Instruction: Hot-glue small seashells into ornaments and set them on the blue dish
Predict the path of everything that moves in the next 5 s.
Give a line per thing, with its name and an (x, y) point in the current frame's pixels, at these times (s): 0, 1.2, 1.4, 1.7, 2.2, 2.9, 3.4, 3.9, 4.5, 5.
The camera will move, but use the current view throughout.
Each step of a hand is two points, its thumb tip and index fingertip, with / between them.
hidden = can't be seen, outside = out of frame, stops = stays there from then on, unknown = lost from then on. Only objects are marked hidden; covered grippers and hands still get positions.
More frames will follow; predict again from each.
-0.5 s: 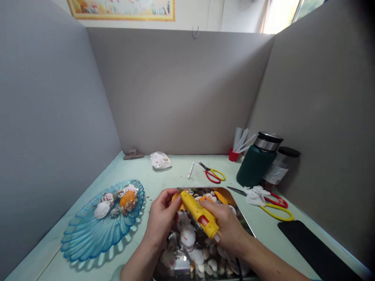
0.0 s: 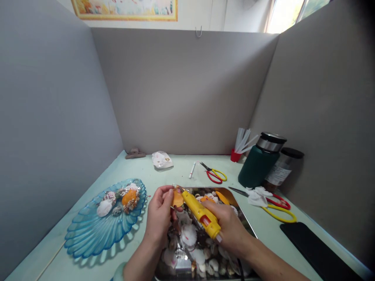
left hand: (176, 189)/(174, 189) (181, 193)/(177, 190) (179, 191)/(174, 189) (176, 190)/(171, 188) (181, 192)/(176, 189) (180, 192)/(175, 188) (179, 191)/(174, 187) (181, 191)/(175, 187) (184, 194)/(178, 188) (179, 191)/(175, 187)

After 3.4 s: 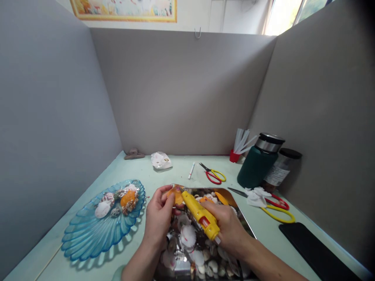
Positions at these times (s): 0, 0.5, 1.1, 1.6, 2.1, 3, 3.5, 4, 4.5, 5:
yellow hot glue gun: (201, 215) (200, 216) (200, 216) (201, 214) (200, 218) (201, 217) (201, 217) (200, 218) (193, 222) (196, 230)
orange scallop shell ornament: (176, 197) (177, 199) (177, 200) (176, 197) (176, 199) (175, 200) (174, 199) (172, 198) (172, 199) (186, 208)
left hand: (178, 192)/(173, 188) (180, 192)/(174, 188) (182, 195)/(177, 189) (178, 192)/(174, 188) (173, 189)/(174, 191) (172, 189)/(172, 192) (170, 189)/(170, 192) (166, 187)/(165, 191) (168, 188)/(167, 191) (184, 196)/(183, 200)
right hand: (200, 218)/(205, 224) (199, 220)/(205, 225) (199, 220)/(202, 224) (200, 219)/(205, 223) (199, 222)/(205, 227) (199, 220)/(205, 225) (198, 220)/(205, 225) (199, 222)/(204, 226) (204, 233)/(197, 218) (201, 208)/(200, 211)

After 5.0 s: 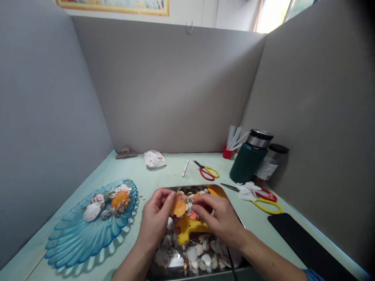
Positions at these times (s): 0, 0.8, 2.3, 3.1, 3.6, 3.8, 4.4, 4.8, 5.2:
orange scallop shell ornament: (179, 206) (185, 211) (187, 213) (186, 212) (186, 213) stops
left hand: (177, 194)/(176, 198) (189, 206)/(187, 202) (188, 207)/(189, 205) (189, 207)/(191, 202) (188, 208)/(190, 206) (188, 209)/(190, 207) (185, 200)/(190, 203) (184, 200)/(187, 207) (185, 202)/(187, 209)
right hand: (194, 205)/(193, 208) (195, 208)/(198, 221) (198, 210)/(198, 223) stops

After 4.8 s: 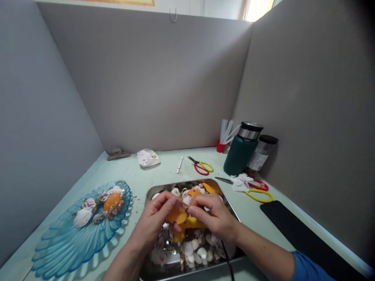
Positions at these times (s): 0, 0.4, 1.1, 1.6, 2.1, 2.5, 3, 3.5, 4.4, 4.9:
orange scallop shell ornament: (178, 212) (178, 212) (178, 210) (182, 211) (182, 214) (184, 208) (184, 210) (183, 214) (184, 220) (184, 209)
left hand: (177, 198)/(180, 204) (177, 199)/(180, 206) (176, 197)/(178, 195) (183, 204)/(184, 200) (183, 204)/(184, 203) (184, 203)/(183, 201) (185, 203)/(184, 204) (184, 206)/(184, 207) (188, 215)/(179, 209) (181, 206)/(181, 202)
right hand: (190, 208)/(194, 219) (191, 209)/(194, 220) (186, 211)/(194, 216) (191, 207)/(199, 219) (189, 211)/(200, 223) (191, 205)/(197, 219) (192, 200)/(193, 209) (193, 203)/(200, 216) (189, 224)/(181, 204) (189, 210)/(197, 213)

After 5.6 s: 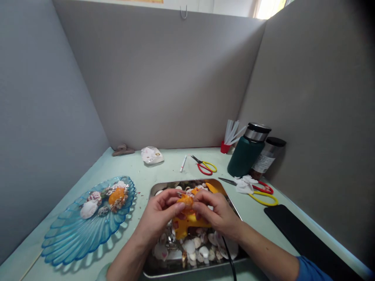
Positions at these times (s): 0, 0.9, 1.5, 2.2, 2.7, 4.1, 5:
orange scallop shell ornament: (186, 203) (187, 206) (186, 205) (186, 211) (188, 201) (185, 200) (188, 205)
left hand: (187, 204)/(185, 196) (187, 205)/(185, 198) (184, 201)/(180, 199) (183, 202)/(181, 211) (188, 203)/(187, 197) (174, 188)/(182, 183) (187, 204)/(189, 206)
right hand: (194, 203)/(198, 212) (195, 206)/(197, 217) (192, 208)/(195, 212) (194, 209)/(198, 215) (195, 206)/(196, 208) (197, 205)/(191, 205) (192, 208)/(190, 204)

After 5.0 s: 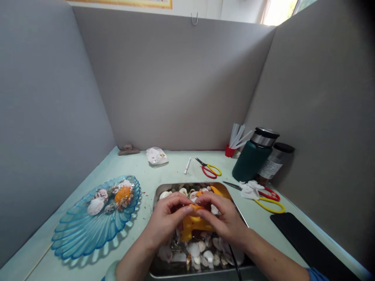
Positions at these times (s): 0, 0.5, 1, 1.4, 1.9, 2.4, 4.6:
yellow hot glue gun: (191, 224) (191, 224) (191, 224) (191, 224) (191, 224) (191, 224) (211, 200)
orange scallop shell ornament: (195, 208) (192, 203) (131, 188) (90, 209) (92, 208) (91, 210) (97, 215)
left hand: (194, 206)/(196, 209) (193, 206)/(187, 208) (132, 186)/(135, 183) (90, 206)/(92, 205) (102, 209)/(91, 202) (98, 210)/(87, 205) (178, 193)/(178, 187)
right hand: (199, 210)/(197, 206) (201, 206)/(200, 204) (204, 204)/(200, 197) (203, 206)/(197, 200) (202, 207)/(196, 202) (203, 207)/(196, 204) (209, 212)/(211, 213)

